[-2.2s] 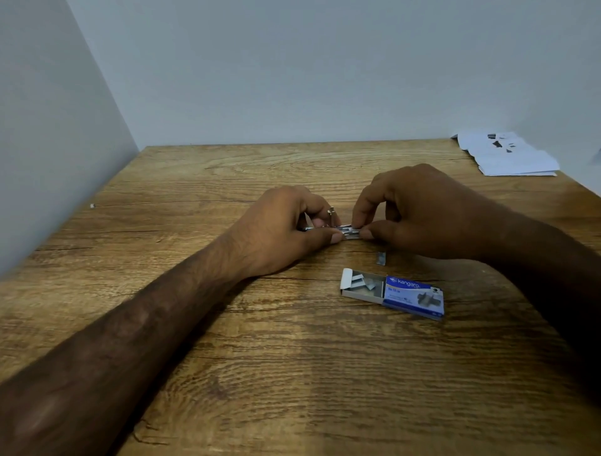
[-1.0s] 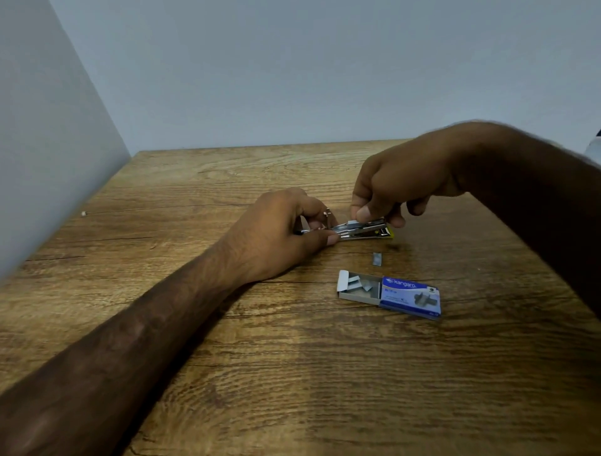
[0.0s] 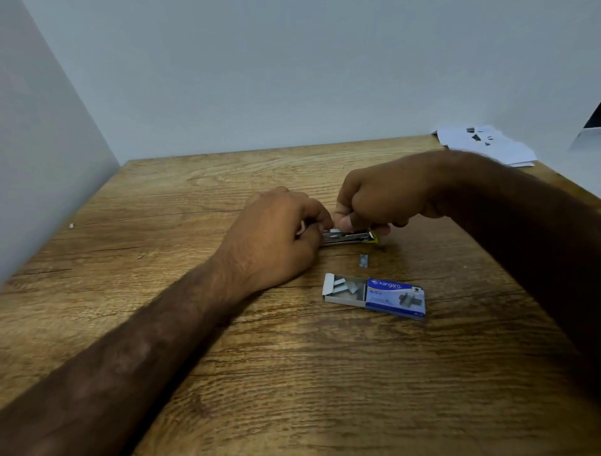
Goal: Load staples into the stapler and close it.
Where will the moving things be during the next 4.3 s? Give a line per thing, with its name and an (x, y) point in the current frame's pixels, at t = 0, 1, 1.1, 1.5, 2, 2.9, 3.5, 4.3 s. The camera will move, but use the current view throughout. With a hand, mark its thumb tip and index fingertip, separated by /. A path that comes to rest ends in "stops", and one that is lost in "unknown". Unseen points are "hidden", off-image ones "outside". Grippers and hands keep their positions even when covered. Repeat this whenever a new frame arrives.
small strip of staples: (334, 230) (332, 230) (332, 229) (334, 232) (332, 233) (328, 234) (324, 235) (321, 232)
left hand: (323, 224)/(335, 226) (329, 220)/(327, 229) (329, 220)/(325, 230) (325, 223)/(327, 228) (324, 225)/(320, 234) (325, 235)/(320, 233) (316, 223)/(320, 231) (314, 216)/(313, 227)
right hand: (342, 222)/(350, 231) (337, 222)/(337, 228) (333, 220)/(334, 227) (331, 222)/(336, 230) (333, 224)/(333, 231) (329, 217)/(338, 231) (319, 225)/(321, 231) (329, 224)/(314, 227)

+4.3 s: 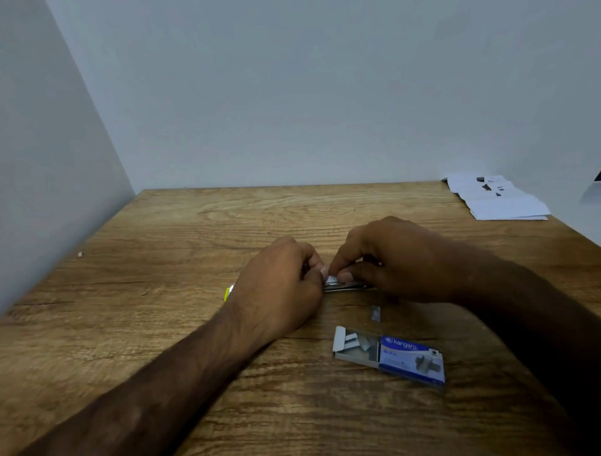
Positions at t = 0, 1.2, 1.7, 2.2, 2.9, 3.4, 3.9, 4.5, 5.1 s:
metal stapler with yellow tips: (340, 287) (329, 288) (334, 285) (331, 287) (331, 287) (331, 288) (329, 288) (314, 289) (322, 289)
small strip of staples: (332, 280) (327, 276) (333, 263) (330, 279) (329, 278) (331, 279) (327, 281) (319, 283) (321, 281)
left hand: (325, 263)/(323, 275) (323, 270)/(321, 276) (324, 270)/(322, 276) (324, 271)/(322, 277) (322, 270)/(320, 278) (322, 270)/(322, 279) (320, 270)/(322, 277) (312, 271)/(318, 268) (317, 268)/(318, 271)
right hand: (340, 272)/(324, 274) (329, 276)/(322, 280) (337, 270)/(329, 267) (336, 276)/(324, 279) (334, 277)/(324, 279) (332, 276)/(328, 278) (326, 279)/(328, 279) (320, 294)/(321, 272) (324, 280)/(324, 277)

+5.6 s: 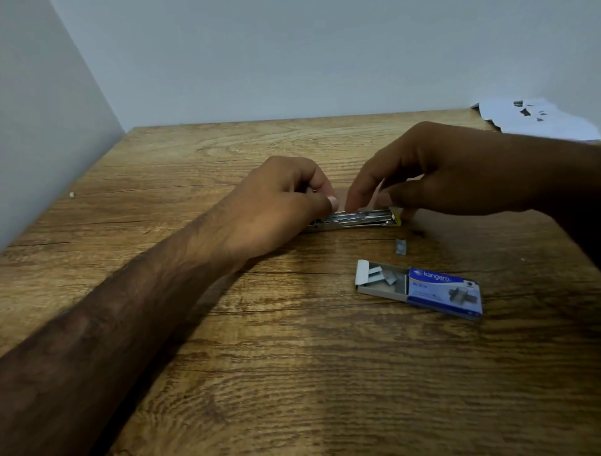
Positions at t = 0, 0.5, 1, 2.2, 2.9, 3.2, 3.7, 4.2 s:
metal stapler with yellow tips: (346, 220) (345, 220) (354, 218) (365, 218) (359, 220) (359, 221) (336, 218) (336, 214)
small strip of staples: (351, 213) (365, 214) hidden hidden hidden hidden hidden hidden
left hand: (337, 197)/(337, 206) (339, 199)/(335, 209) (342, 210)/(347, 199) (359, 209)/(362, 201) (351, 221)/(356, 217) (350, 219)/(366, 211) (313, 230)/(312, 218) (315, 225)/(315, 217)
right hand: (386, 198)/(351, 208) (402, 210)/(371, 211) (387, 219)/(380, 211) (386, 217)/(380, 213) (385, 217)/(378, 215) (384, 217)/(378, 215) (384, 216)/(373, 209) (385, 209)/(371, 204)

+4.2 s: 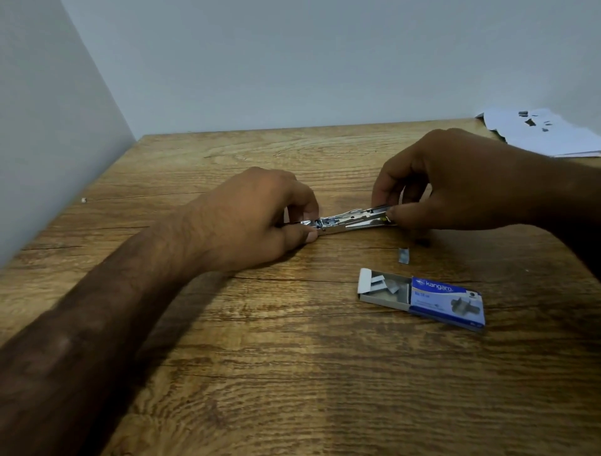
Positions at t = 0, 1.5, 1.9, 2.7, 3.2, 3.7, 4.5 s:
metal stapler with yellow tips: (340, 222) (344, 225) (329, 221) (343, 188) (337, 186) stops
left hand: (318, 232)/(319, 224) (326, 234)/(335, 218) (301, 230)/(309, 220) (337, 200)/(339, 184) (334, 194)/(340, 183) (338, 191)/(346, 185) (339, 192)/(329, 201)
right hand: (389, 218)/(374, 213) (380, 208)/(366, 219) (387, 234)/(374, 220) (366, 212)/(351, 173) (361, 187)/(348, 152) (358, 185)/(343, 149) (351, 184)/(334, 145)

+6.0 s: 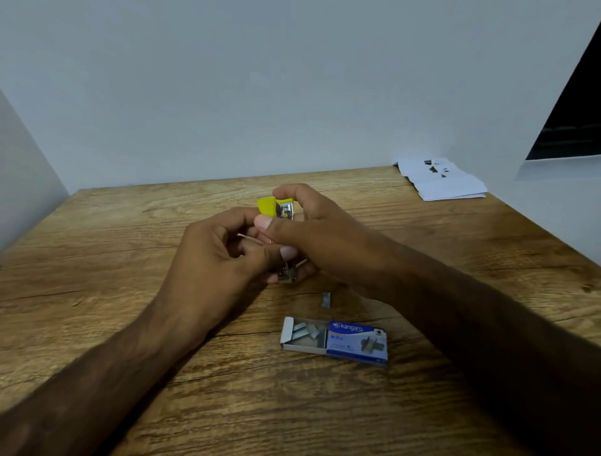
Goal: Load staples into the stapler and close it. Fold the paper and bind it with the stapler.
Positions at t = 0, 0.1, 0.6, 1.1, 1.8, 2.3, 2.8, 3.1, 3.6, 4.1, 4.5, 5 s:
metal stapler with yellow tips: (284, 214) (290, 213) (306, 251) (301, 274) (310, 278) (322, 284) stops
stack of white paper sheets: (441, 180) (441, 180) (441, 180) (441, 180) (441, 180) (441, 180) (457, 168) (456, 172) (448, 186) (457, 185) (445, 188) (444, 193)
left hand: (293, 249)/(287, 231) (295, 250)/(290, 223) (284, 237)/(286, 224) (281, 243)/(291, 238) (293, 254)/(305, 260) (409, 195)/(410, 188) (447, 189)/(438, 171) (445, 190)/(434, 181) (441, 205)/(419, 186) (429, 200)/(424, 190) (419, 184)/(411, 194) (424, 177)/(423, 179)
right hand: (259, 219)/(269, 191) (266, 215)/(275, 193) (281, 234)/(283, 238) (284, 256)/(302, 256) (295, 254)/(308, 257) (420, 186)/(422, 176) (463, 184)/(457, 163) (457, 192)/(460, 164) (463, 204)/(457, 172) (475, 196)/(476, 158) (466, 185)/(464, 162) (472, 182)/(461, 172)

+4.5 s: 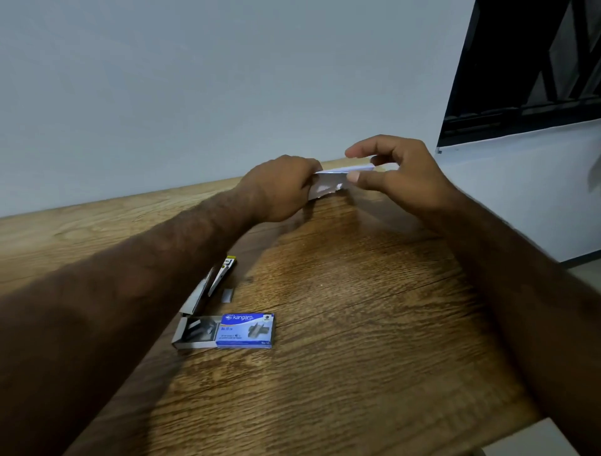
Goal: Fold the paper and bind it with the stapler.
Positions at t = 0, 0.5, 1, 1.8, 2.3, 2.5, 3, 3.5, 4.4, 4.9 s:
stack of white paper sheets: (336, 179) (338, 184) (329, 184) (340, 167) (334, 182) (333, 181) (328, 193) (328, 198) (331, 196) (333, 196)
left hand: (316, 177)/(312, 188) (320, 171)/(321, 172) (317, 165)/(320, 159) (324, 169)/(323, 148) (326, 200)/(322, 176) (321, 202)/(321, 183) (322, 208)/(318, 210) (314, 203)/(314, 209) (316, 201)/(319, 192) (320, 206)/(318, 206)
right hand: (353, 174)/(349, 154) (362, 171)/(352, 163) (350, 179)/(346, 171) (349, 171)/(355, 160) (343, 190)/(343, 170) (342, 190)/(341, 174) (347, 214)/(341, 196) (358, 194)/(345, 192) (352, 201)/(345, 199) (347, 207)/(343, 204)

